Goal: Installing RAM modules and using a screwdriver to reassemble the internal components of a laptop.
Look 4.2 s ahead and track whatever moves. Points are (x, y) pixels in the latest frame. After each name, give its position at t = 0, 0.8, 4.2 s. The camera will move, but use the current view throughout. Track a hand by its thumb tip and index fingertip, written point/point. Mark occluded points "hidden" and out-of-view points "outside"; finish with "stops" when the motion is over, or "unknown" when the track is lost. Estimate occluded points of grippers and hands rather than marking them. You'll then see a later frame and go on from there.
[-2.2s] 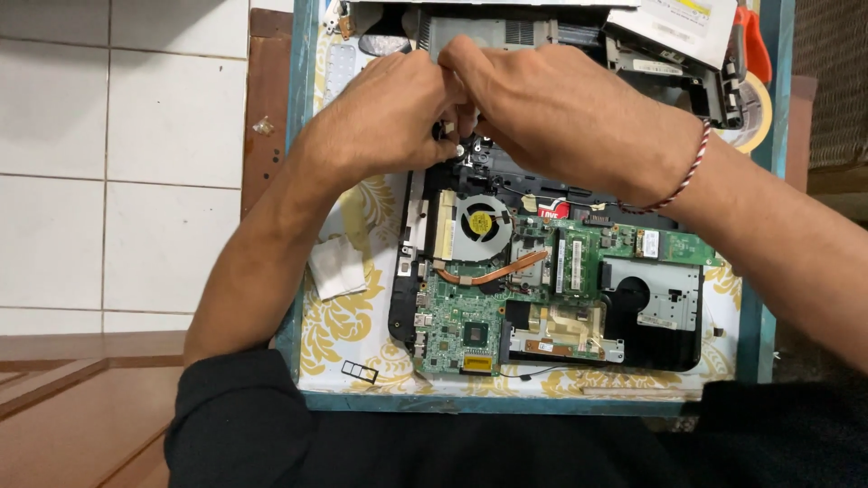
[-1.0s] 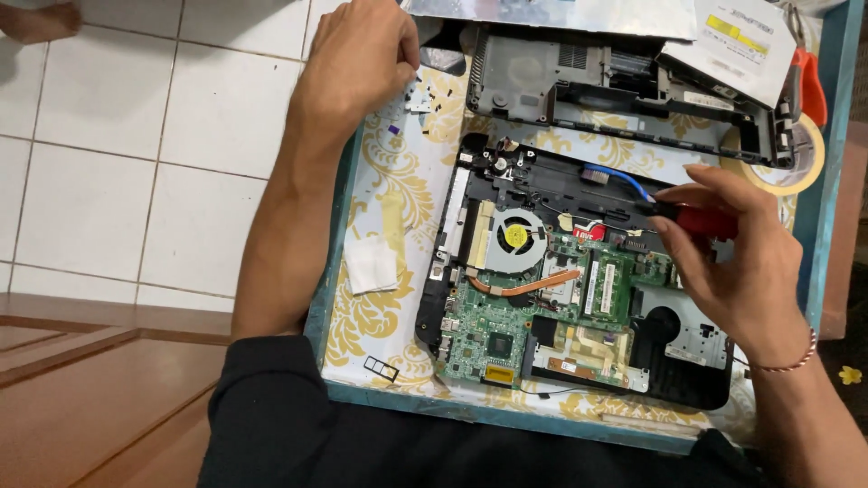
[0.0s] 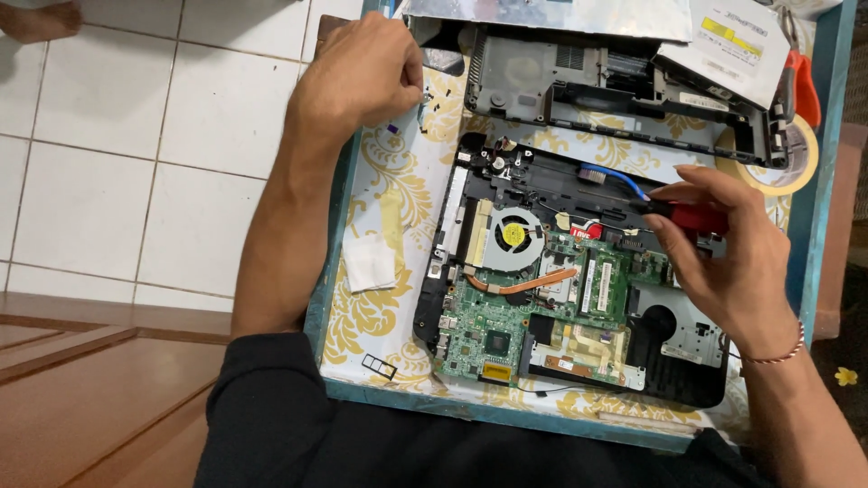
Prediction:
red-handled screwdriver: (678, 213) (673, 215) (691, 150)
left hand: (400, 84)/(414, 97) (390, 66)/(393, 79) (396, 20)/(392, 14)
right hand: (651, 221)/(687, 175) (648, 223)/(681, 177) (699, 151)/(692, 142)

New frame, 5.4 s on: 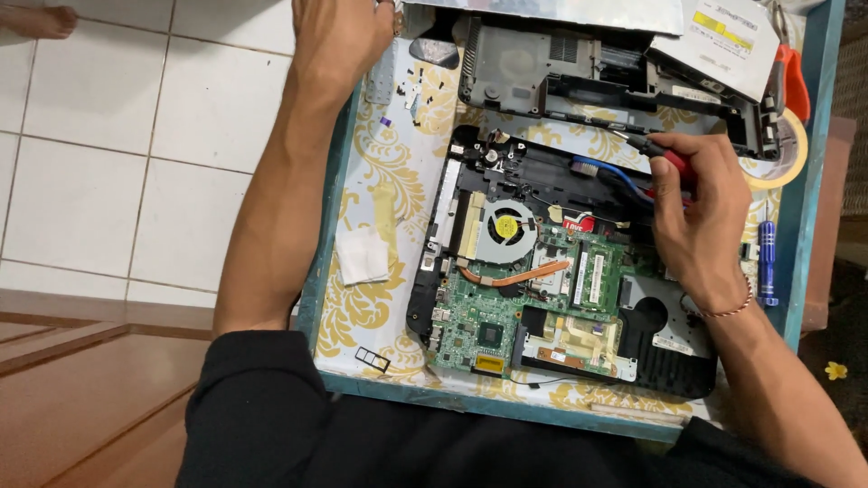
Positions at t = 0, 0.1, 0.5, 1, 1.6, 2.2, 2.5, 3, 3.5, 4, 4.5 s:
red-handled screwdriver: (656, 150) (658, 151) (638, 179) (642, 187) (640, 177) (652, 179) (650, 180) (640, 176) (637, 177) (636, 176) (640, 182)
right hand: (659, 154)/(656, 142) (660, 155)/(657, 143) (656, 173)/(653, 190) (625, 192)/(656, 196) (615, 195)/(646, 180) (644, 204)/(667, 190) (631, 204)/(658, 185) (627, 198)/(649, 180) (625, 197)/(649, 183) (621, 190)/(649, 177) (630, 196)/(652, 181)

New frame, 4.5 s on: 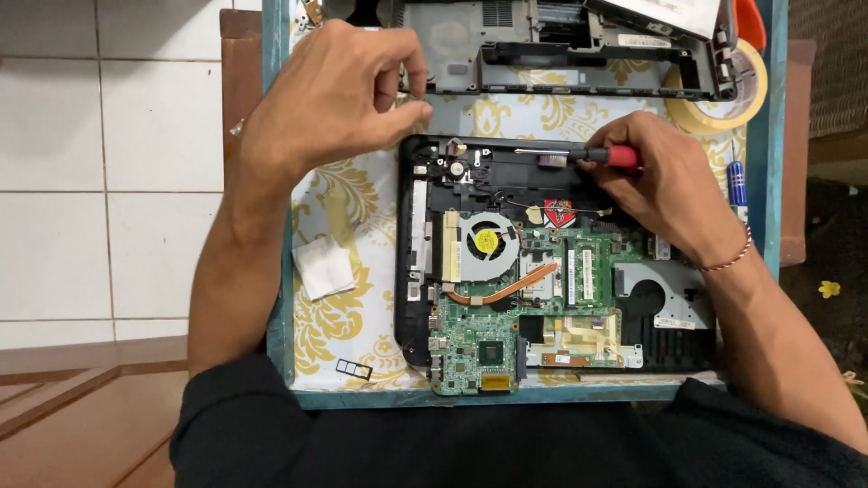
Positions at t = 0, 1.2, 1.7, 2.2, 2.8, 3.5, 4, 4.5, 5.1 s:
red-handled screwdriver: (601, 156) (601, 151) (616, 145) (625, 139) stops
black laptop bottom cover: (566, 43) (566, 28) (572, 21) (564, 38) stops
left hand: (418, 112)/(410, 97) (385, 44)/(402, 28) (387, 27)/(405, 10) (375, 44)/(375, 13) (288, 58)/(284, 56) (307, 65)/(319, 44) (283, 29)/(293, 30) (300, 54)/(306, 51) (311, 76)/(308, 72)
right hand: (592, 172)/(614, 153) (593, 169)/(615, 152) (606, 158)/(630, 145) (614, 150)/(646, 135) stops

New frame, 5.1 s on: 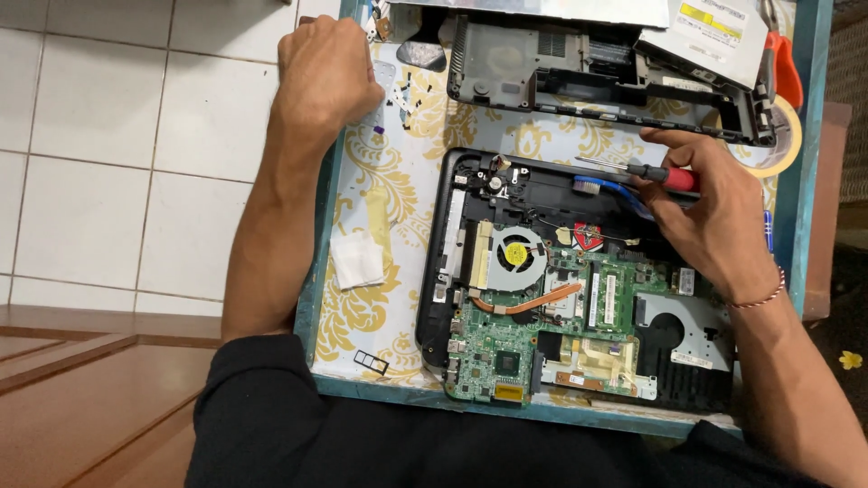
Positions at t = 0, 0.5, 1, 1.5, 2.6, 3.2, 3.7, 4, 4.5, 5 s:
red-handled screwdriver: (656, 175) (656, 174) (656, 175) (655, 174) (662, 171) (680, 160) (676, 162) stops
left hand: (365, 85)/(363, 80) (342, 81)/(344, 73) (367, 74)/(372, 76) (381, 75)/(387, 81) (398, 39)/(398, 34) (396, 37)/(400, 25) (372, 37)/(370, 16) (379, 32)/(370, 18) (357, 18)/(355, 13) (363, 36)/(363, 22)
right hand: (642, 181)/(674, 173) (641, 183)/(674, 174) (640, 181)/(671, 172) (638, 180)/(671, 173) (645, 174)/(681, 169) (658, 163)/(692, 163) (656, 167)/(692, 163) (654, 167)/(687, 163) stops

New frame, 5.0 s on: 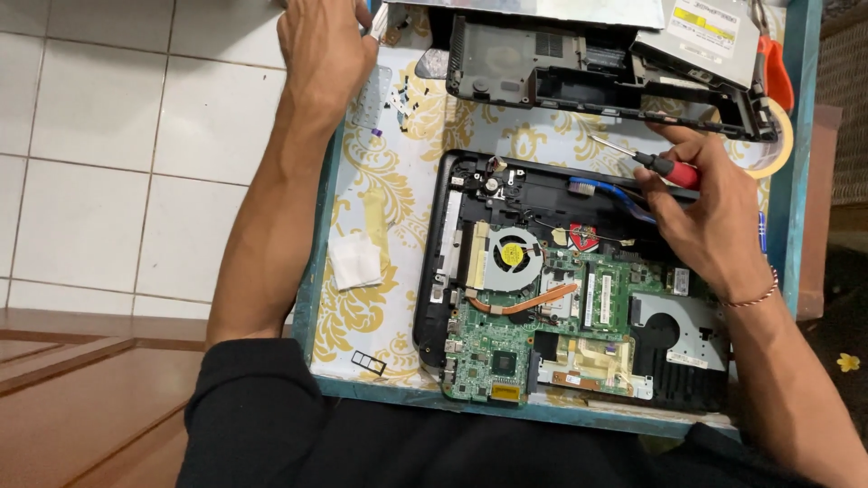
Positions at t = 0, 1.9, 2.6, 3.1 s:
left hand: (361, 40)/(361, 26) outside/(381, 8) (395, 56)/(403, 48) (385, 82)/(394, 76)

